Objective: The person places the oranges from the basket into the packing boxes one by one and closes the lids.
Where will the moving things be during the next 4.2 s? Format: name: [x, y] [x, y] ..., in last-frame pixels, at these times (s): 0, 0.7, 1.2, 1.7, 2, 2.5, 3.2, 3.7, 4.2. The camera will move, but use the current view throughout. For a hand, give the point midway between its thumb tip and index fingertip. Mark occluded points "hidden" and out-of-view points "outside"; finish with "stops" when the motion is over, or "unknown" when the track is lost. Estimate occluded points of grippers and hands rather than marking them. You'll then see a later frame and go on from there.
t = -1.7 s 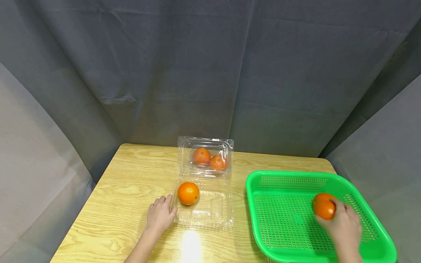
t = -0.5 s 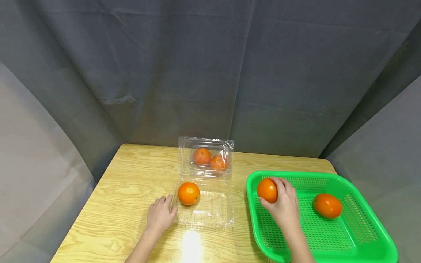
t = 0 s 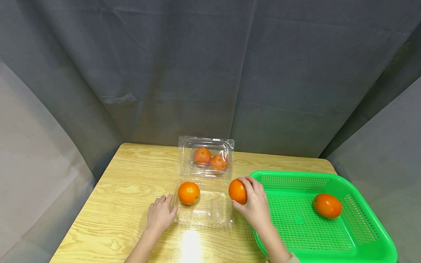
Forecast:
orange: [239, 191] [213, 199] [203, 204] [200, 207] [199, 208] [199, 210] [198, 210] [202, 209] [204, 209]
right hand: [241, 189] [215, 197] [205, 202] [203, 204] [203, 205] [201, 205] [200, 205] [202, 204] [205, 199]

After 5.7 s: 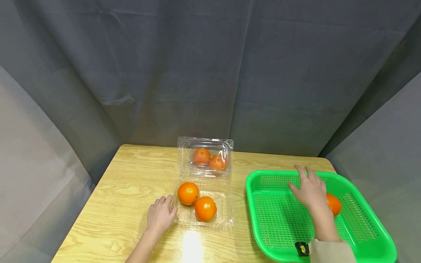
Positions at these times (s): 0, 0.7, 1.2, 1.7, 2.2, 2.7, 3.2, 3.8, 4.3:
orange: [331, 205] [331, 205] [324, 204] [323, 204] [323, 204] [322, 201] [319, 192] [305, 177] hidden
right hand: [295, 174] [324, 182] [325, 189] [323, 194] [323, 195] [323, 192] [320, 183] [305, 174] unknown

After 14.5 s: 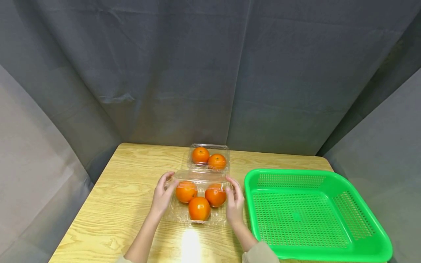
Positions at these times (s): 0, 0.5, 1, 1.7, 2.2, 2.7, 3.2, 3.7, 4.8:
left hand: [183, 174] [183, 185] [183, 193] [184, 202] [178, 202] [177, 207] [178, 216] stops
right hand: [233, 181] [228, 192] [225, 203] [225, 209] [236, 207] [237, 212] [231, 221] [234, 222] [234, 218]

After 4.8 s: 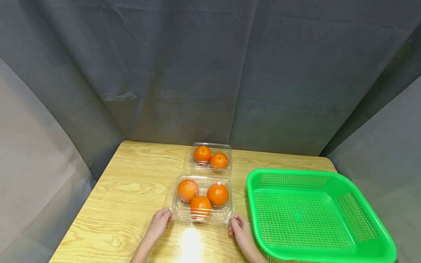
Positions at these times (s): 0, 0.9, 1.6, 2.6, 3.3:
orange: [201, 208] [200, 208] [202, 206] [204, 198] hidden
orange: [218, 194] [218, 195] [218, 193] [220, 186] hidden
clear plastic clamshell box: [202, 199] [202, 199] [203, 197] [206, 189] hidden
left hand: [177, 214] [189, 202] [192, 200] unknown
right hand: [235, 218] [223, 208] [222, 206] [224, 197] unknown

